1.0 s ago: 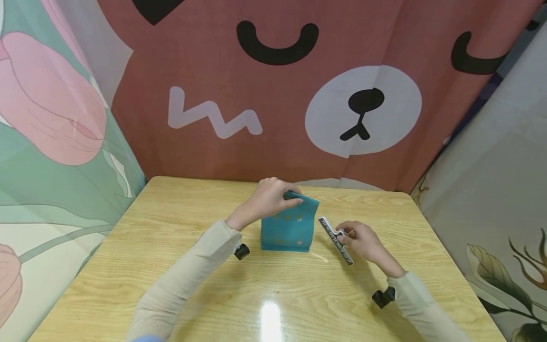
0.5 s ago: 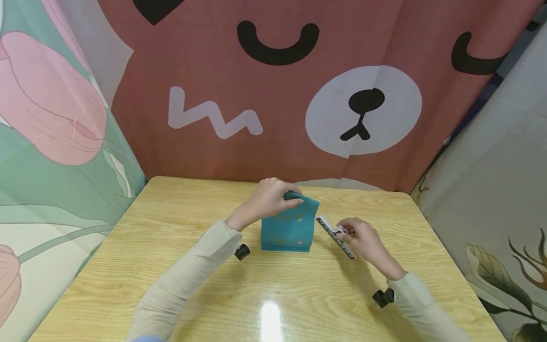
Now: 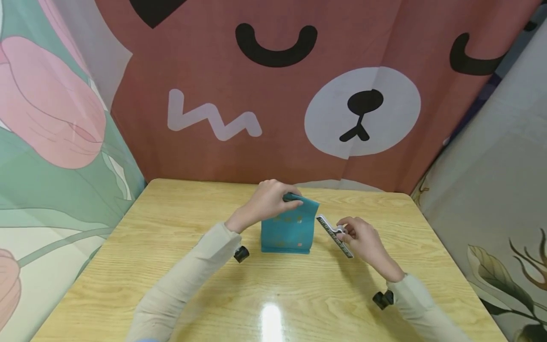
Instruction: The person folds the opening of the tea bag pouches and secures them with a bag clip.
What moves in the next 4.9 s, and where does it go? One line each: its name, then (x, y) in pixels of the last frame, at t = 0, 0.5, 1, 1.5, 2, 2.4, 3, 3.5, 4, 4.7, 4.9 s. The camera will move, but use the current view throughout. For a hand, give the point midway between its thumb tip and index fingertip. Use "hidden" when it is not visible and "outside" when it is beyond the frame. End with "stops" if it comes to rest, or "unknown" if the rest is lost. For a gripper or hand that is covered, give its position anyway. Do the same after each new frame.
white and dark bag clip: (334, 236) (335, 234) (338, 230) (338, 228) (340, 224) (339, 220) (339, 218) (332, 216) (328, 213) (323, 208) (321, 208)
right hand: (340, 231) (341, 231) (345, 227) (345, 225) (349, 223) (349, 219) (349, 216) (344, 214) (340, 212) (334, 208) (332, 207)

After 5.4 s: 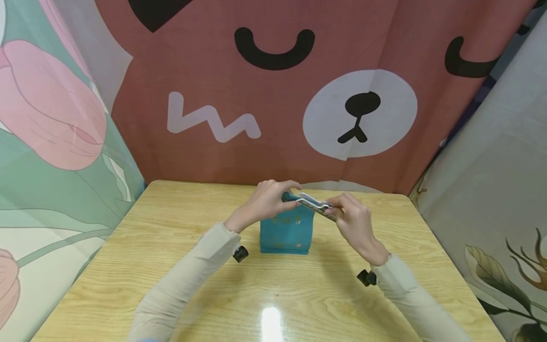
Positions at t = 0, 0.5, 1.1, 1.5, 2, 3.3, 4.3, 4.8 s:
white and dark bag clip: (317, 206) (312, 203) (307, 201) stops
right hand: (328, 207) (324, 202) (318, 200) stops

